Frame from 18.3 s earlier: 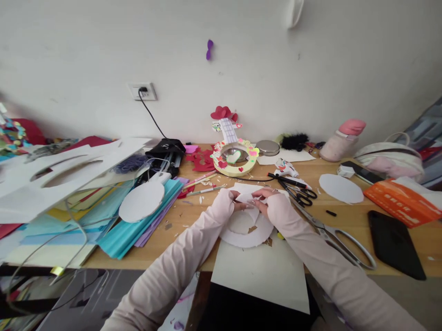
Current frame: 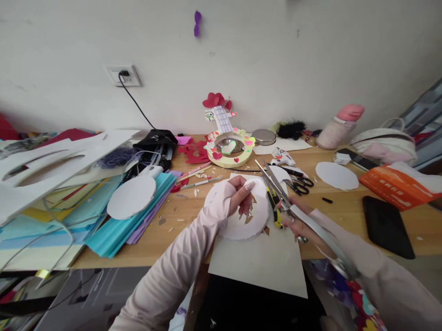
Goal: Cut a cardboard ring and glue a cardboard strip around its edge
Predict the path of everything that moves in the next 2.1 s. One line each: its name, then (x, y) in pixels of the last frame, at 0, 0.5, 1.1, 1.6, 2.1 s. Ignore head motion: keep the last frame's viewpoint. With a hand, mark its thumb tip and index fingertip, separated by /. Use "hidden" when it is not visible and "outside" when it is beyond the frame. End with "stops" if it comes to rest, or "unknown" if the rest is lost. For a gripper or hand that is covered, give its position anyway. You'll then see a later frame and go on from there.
large silver scissors: (288, 194) (292, 207) (296, 223) (292, 222) hidden
left hand: (252, 182)/(246, 192) (264, 191)/(251, 203) (268, 194)/(251, 201) (259, 182)/(247, 194) (262, 183)/(249, 196)

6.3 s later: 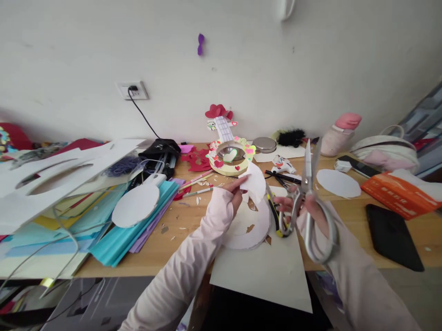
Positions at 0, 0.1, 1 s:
large silver scissors: (309, 198) (307, 203) (283, 259)
left hand: (249, 190)/(249, 180) (248, 189)/(249, 179) (246, 181)/(235, 184)

